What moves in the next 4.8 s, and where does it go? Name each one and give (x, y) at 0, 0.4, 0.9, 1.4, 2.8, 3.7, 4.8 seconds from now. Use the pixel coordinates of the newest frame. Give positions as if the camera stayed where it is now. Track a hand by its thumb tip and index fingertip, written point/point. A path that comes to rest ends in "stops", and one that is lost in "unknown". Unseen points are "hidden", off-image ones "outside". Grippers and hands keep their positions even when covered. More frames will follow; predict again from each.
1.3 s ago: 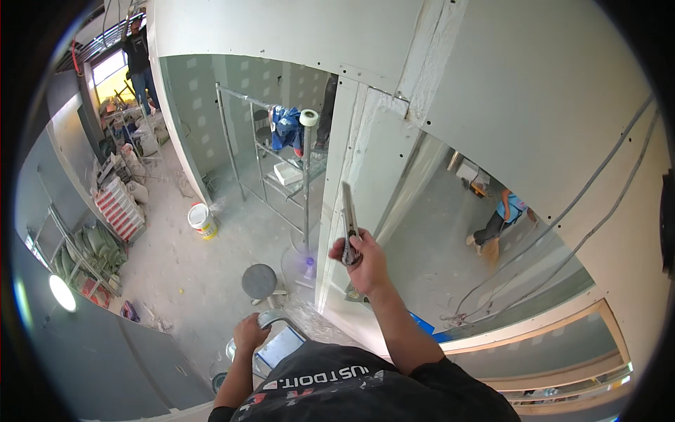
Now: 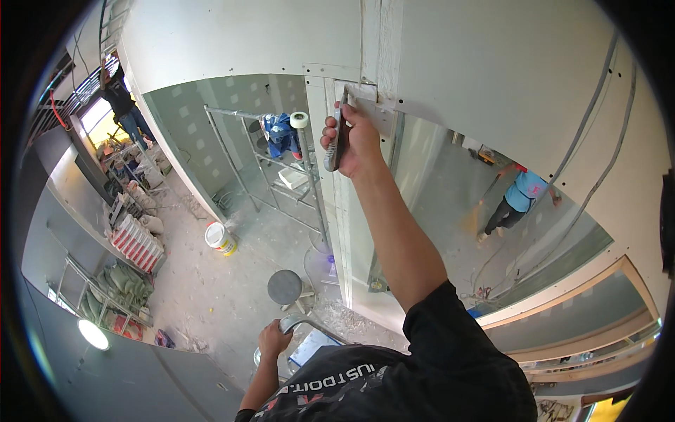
grey utility knife: (337, 135) (333, 134) (347, 136) (339, 133) (354, 134) (344, 124) (378, 138)
right hand: (346, 107)/(337, 107) (344, 107)/(336, 108) (357, 111)/(350, 112) (348, 106)/(338, 104) (363, 100)/(357, 104) (353, 94)/(346, 98) (385, 103)/(374, 107)

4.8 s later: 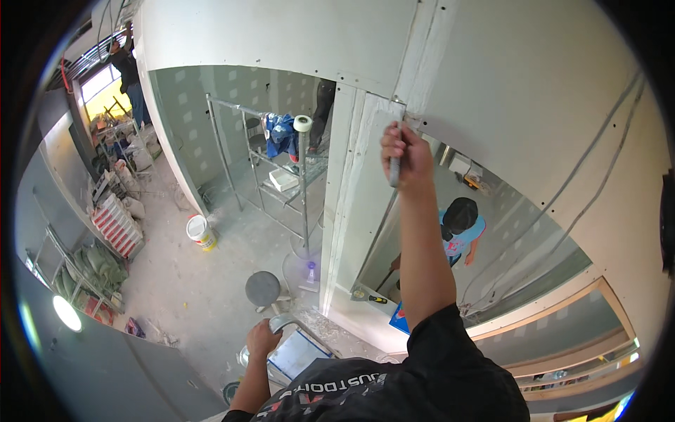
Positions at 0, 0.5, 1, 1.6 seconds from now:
grey utility knife: (397, 153) (387, 356) (418, 383) (371, 279)
right hand: (407, 123)/(398, 125) (383, 356)/(380, 354) (415, 377)/(417, 369) (368, 280)/(366, 276)

